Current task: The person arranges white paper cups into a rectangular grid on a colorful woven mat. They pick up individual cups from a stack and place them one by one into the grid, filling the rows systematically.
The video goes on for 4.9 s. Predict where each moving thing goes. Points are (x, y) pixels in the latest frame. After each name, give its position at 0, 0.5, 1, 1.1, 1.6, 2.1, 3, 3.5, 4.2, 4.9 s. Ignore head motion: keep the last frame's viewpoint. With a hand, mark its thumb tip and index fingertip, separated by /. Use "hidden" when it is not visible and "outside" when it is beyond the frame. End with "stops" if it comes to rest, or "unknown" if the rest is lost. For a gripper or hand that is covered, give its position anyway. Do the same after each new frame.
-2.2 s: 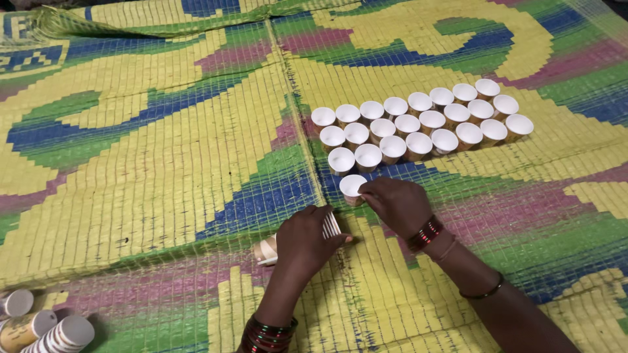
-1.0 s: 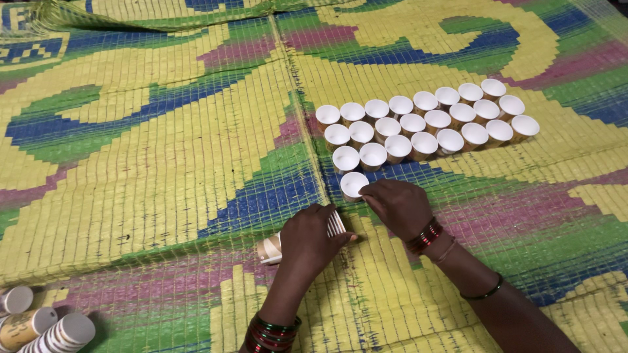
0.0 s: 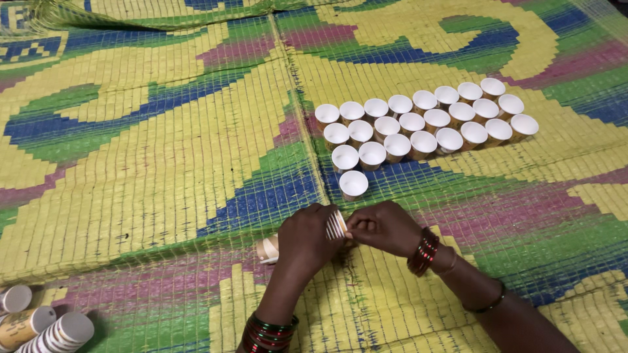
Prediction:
paper cup: hidden (403, 166) (386, 178) stops
paper cup: hidden hidden hidden hidden hidden hidden hidden hidden (359, 201) (412, 170)
right hand: (349, 236)/(350, 232) (417, 176)/(415, 166) (396, 187)/(395, 182) (395, 187)/(394, 184) (393, 188)/(393, 184) (393, 190)/(392, 186) (391, 192)/(388, 186) (360, 222)/(358, 215) (378, 201)/(374, 197) (423, 175)/(425, 175)

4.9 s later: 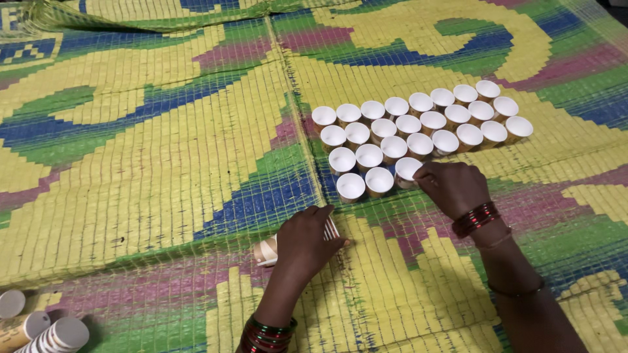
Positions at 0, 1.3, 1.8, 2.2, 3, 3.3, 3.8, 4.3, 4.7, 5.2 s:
paper cup: hidden hidden hidden (342, 222) (433, 168) (432, 167) (430, 167) (430, 168) (420, 170) (420, 170)
right hand: (419, 177)/(421, 177) (416, 179)/(412, 178) (342, 239)/(338, 230) (353, 229)/(354, 221) (450, 171)/(447, 173) (445, 174)/(445, 174) (442, 178)/(443, 175) (443, 180)/(442, 174) (434, 178)/(436, 172) (337, 243)/(334, 234)

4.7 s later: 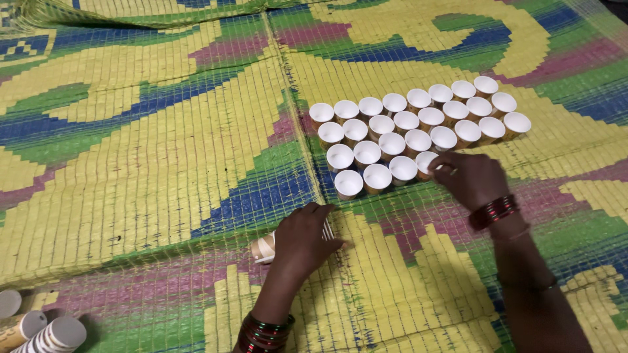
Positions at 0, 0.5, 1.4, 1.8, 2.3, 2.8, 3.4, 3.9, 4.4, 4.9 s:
stack of paper cups: (292, 239) (292, 238) (292, 244) (288, 251) (289, 252) (293, 255) (305, 251) (306, 255) (337, 262) (350, 267)
paper cup: hidden hidden (352, 206) (418, 193) (442, 250) (424, 257) (423, 246) (425, 252) (431, 250) (440, 235)
left hand: (344, 247)/(332, 206) (337, 243)/(327, 205) (334, 251)/(322, 215) (328, 257)/(318, 223) (330, 267)/(315, 232) (317, 256)/(294, 234) (331, 271)/(312, 233) (335, 272)/(313, 239) (349, 273)/(341, 243) (336, 251)/(352, 240)
right hand: (432, 175)/(433, 169) (335, 240)/(332, 231) (370, 207)/(367, 201) (435, 198)/(435, 186) (458, 248)/(460, 241) (442, 258)/(445, 248) (443, 245)/(444, 237) (442, 250)/(445, 242) (448, 252)/(447, 243) (456, 237)/(457, 229)

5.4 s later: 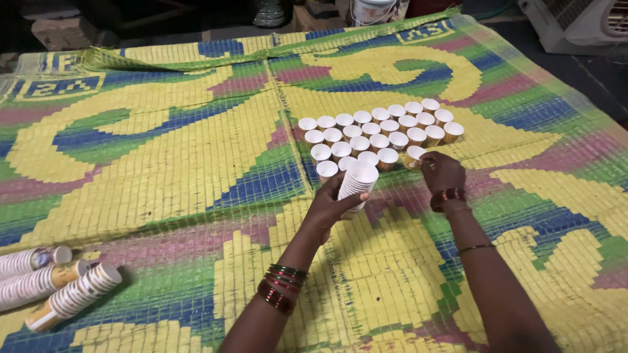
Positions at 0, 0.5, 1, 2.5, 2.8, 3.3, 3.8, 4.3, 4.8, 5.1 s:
stack of paper cups: (356, 187) (354, 178) (335, 174) (347, 182) stops
paper cup: hidden hidden hidden hidden (359, 167) (444, 126) (433, 148) stops
left hand: (366, 195)/(356, 174) (366, 190)/(351, 167) (348, 184)/(328, 162) (360, 194)/(344, 168) stops
right hand: (424, 160)/(424, 158) (420, 159)/(418, 157) (419, 160)/(419, 157) (370, 183)/(366, 176) (378, 171)/(373, 166) (457, 131)/(456, 129) (441, 152)/(440, 153) (436, 153)/(437, 152) (437, 151)/(436, 150) (427, 143)/(428, 140)

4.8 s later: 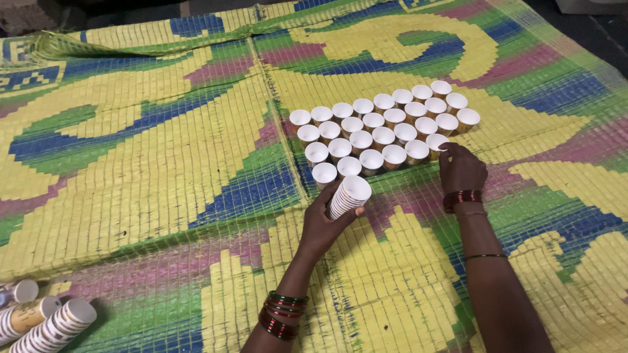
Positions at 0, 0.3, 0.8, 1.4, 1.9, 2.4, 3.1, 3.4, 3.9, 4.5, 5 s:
paper cup: hidden hidden hidden (408, 134) (468, 143) stops
paper cup: hidden hidden hidden hidden hidden hidden hidden hidden hidden (425, 137) (500, 133)
right hand: (444, 150)/(443, 149) (434, 143)/(434, 140) (365, 197)/(358, 187) (428, 143)/(424, 135) (478, 146)/(476, 144) (466, 147)/(466, 146) (463, 142)/(469, 136) (405, 166)/(403, 154) (375, 196)/(371, 190) (444, 144)/(441, 134) (505, 145)/(501, 142)

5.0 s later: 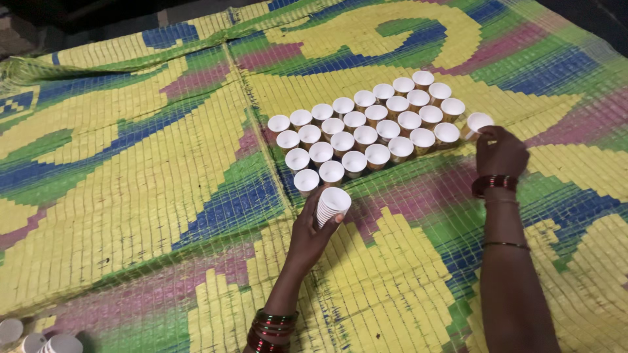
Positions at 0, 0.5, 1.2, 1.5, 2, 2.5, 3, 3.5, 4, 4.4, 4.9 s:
stack of paper cups: (332, 207) (332, 207) (331, 206) (331, 206) (336, 214) (336, 272) (346, 279) (343, 246) (342, 260) stops
paper cup: (478, 125) (470, 127) (469, 126) (460, 128) stops
left hand: (343, 215)/(325, 185) (343, 216)/(326, 185) (343, 215)/(325, 185) (342, 215)/(325, 185) (346, 225)/(328, 194) (345, 281)/(339, 242) (355, 295)/(349, 252) (352, 261)/(335, 219) (355, 274)/(336, 235) stops
right hand: (488, 134)/(485, 131) (476, 136)/(477, 132) (471, 137)/(471, 128) (478, 133)/(479, 122) (434, 135)/(433, 123) (379, 323)/(363, 269) (383, 335)/(365, 296) (383, 352)/(363, 312) (397, 318)/(382, 293) (358, 275)/(352, 255) (365, 263)/(358, 253)

